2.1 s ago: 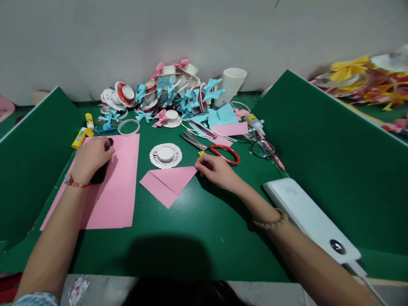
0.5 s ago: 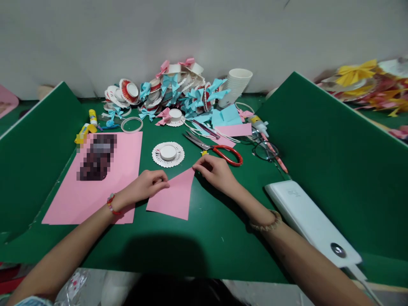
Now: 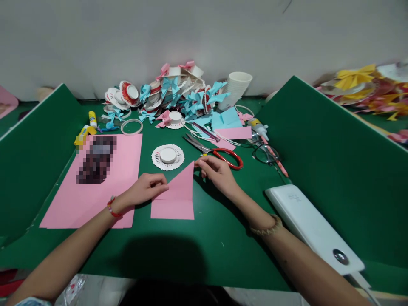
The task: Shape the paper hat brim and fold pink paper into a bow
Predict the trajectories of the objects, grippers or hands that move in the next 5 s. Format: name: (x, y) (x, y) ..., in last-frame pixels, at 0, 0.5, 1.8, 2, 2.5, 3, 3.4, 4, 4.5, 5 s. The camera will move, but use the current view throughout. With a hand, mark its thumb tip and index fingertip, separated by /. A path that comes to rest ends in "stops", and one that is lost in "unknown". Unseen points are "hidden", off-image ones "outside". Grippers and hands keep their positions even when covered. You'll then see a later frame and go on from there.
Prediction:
folded pink paper: (177, 197) (178, 191) (179, 192) (184, 189) (190, 178) (191, 169) (190, 166) (186, 170) (193, 182) (203, 172)
left hand: (169, 187)/(163, 193) (173, 177)/(173, 179) (180, 172)/(181, 176) (180, 172)/(179, 178) (173, 168)/(170, 175) (163, 160)/(161, 169) (171, 162)/(168, 169) (183, 174)/(181, 177) (185, 177)/(174, 186) (181, 172)/(176, 180)
right hand: (198, 161)/(196, 166) (191, 173)/(189, 174) (194, 165)/(194, 166) (199, 160)/(200, 164) (214, 151)/(215, 157) (222, 148)/(222, 154) (224, 170)/(221, 169) (194, 178)/(195, 170) (193, 168)/(200, 160) (218, 154)/(216, 153)

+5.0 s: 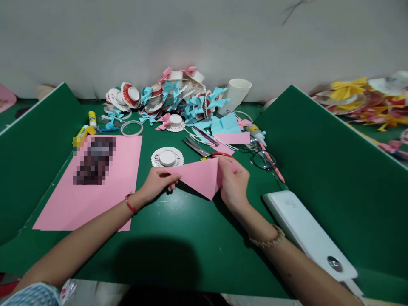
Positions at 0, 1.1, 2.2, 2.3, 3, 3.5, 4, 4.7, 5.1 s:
folded pink paper: (203, 177) (175, 161) (187, 187) (185, 186) (184, 182) (184, 170) (190, 159) (187, 163) (186, 160)
left hand: (182, 176)/(176, 183) (170, 164)/(173, 160) (189, 185)/(182, 177) (189, 181)/(181, 172) (186, 175)/(181, 179) (192, 169)/(185, 172) (201, 160)/(197, 168) (192, 168)/(194, 159) (189, 157)/(187, 155)
right hand: (218, 158)/(216, 158) (189, 181)/(182, 179) (193, 173)/(195, 179) (194, 171)/(199, 180) (198, 173)/(198, 176) (187, 168)/(192, 171) (199, 149)/(209, 153) (201, 152)/(201, 156) (201, 152)/(196, 151)

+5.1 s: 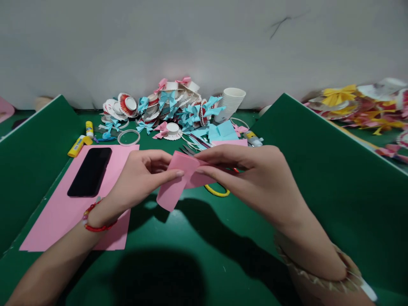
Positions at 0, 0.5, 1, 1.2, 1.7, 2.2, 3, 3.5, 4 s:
folded pink paper: (182, 174) (184, 169) (182, 168) (182, 167) (182, 184) (182, 184) (182, 191) (187, 171) (184, 180)
left hand: (186, 172)/(183, 169) (187, 164)/(178, 165) (187, 169)/(175, 168) (188, 168)/(174, 170) (185, 163)/(186, 167) (187, 169)/(189, 174) (182, 166)/(188, 167) (188, 166)/(189, 177) (182, 162)/(168, 191)
right hand: (197, 166)/(193, 165) (192, 165)/(202, 166) (190, 165)/(194, 164) (188, 166)/(192, 166) (196, 166)/(194, 172) (197, 165)/(195, 172) (195, 170)/(193, 176) (203, 156)/(203, 162) (199, 161)/(201, 169)

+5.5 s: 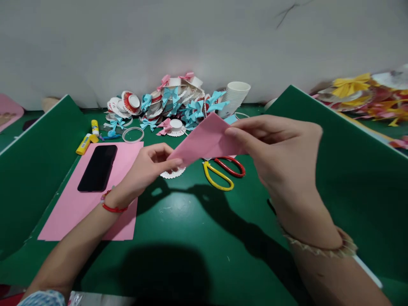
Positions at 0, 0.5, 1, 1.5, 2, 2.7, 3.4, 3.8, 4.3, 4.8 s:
folded pink paper: (207, 140) (171, 153) (195, 182) (199, 190) (198, 186) (199, 187) (173, 199) (169, 200) (169, 202) (169, 198)
left hand: (185, 160)/(177, 164) (186, 146)/(174, 154) (192, 173)/(193, 183) (200, 177)/(186, 190) (197, 168)/(198, 167) (202, 173)/(192, 184) (184, 187)/(166, 194) (185, 182)/(168, 191) (192, 177)/(185, 185) (189, 168)/(186, 177)
right hand: (229, 130)/(225, 135) (178, 181)/(178, 184) (193, 159)/(195, 161) (193, 158)/(196, 160) (194, 156)/(199, 158) (195, 155)/(196, 154) (194, 166)/(196, 173) (192, 168)/(193, 175) (192, 170)/(190, 178) (191, 160)/(188, 171)

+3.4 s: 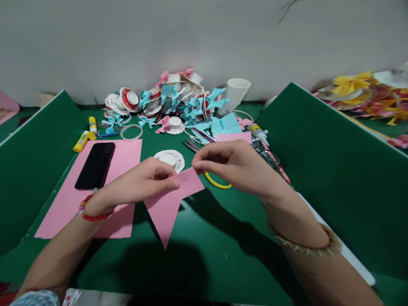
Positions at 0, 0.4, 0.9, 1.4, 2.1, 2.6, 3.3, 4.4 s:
folded pink paper: (170, 197) (166, 198) (166, 200) (165, 196) (167, 194) (170, 190) (169, 189) (172, 204)
left hand: (182, 185)/(163, 192) (182, 180)/(165, 189) (189, 175)/(183, 183) (186, 166)/(183, 174) (178, 172)/(167, 185) (182, 200)/(188, 191) (181, 201)/(188, 189) (179, 196)/(174, 189)
right hand: (191, 163)/(193, 171) (189, 166)/(190, 173) (190, 168)/(188, 176) (188, 158)/(186, 168) (191, 172)/(194, 179) (192, 183)/(193, 187) (192, 186)/(193, 190) (188, 191)/(190, 190)

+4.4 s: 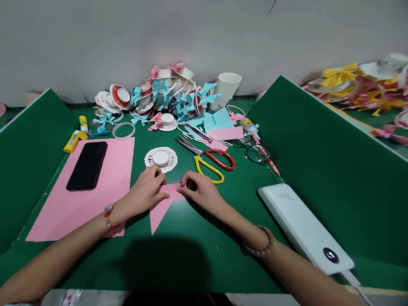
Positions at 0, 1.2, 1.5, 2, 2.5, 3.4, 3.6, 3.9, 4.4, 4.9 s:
folded pink paper: (164, 201) (171, 170) (188, 151) (183, 134) (175, 129) (160, 124) (159, 151) (190, 154) (191, 145) (196, 155)
left hand: (170, 194)/(165, 187) (153, 150)/(148, 158) (135, 129)/(135, 137) (178, 156)/(190, 155) (189, 164)/(186, 163) (183, 147)/(187, 154) (183, 160)/(188, 157) (162, 165)/(174, 135) (178, 149)/(181, 153) (188, 156)/(194, 147)
right hand: (179, 188)/(181, 187) (195, 151)/(202, 164) (200, 140)/(215, 158) (214, 122)/(212, 137) (192, 148)/(195, 152) (192, 148)/(195, 148) (193, 145)/(198, 149) (206, 135)/(194, 141) (190, 144)/(201, 135) (189, 147)/(184, 150)

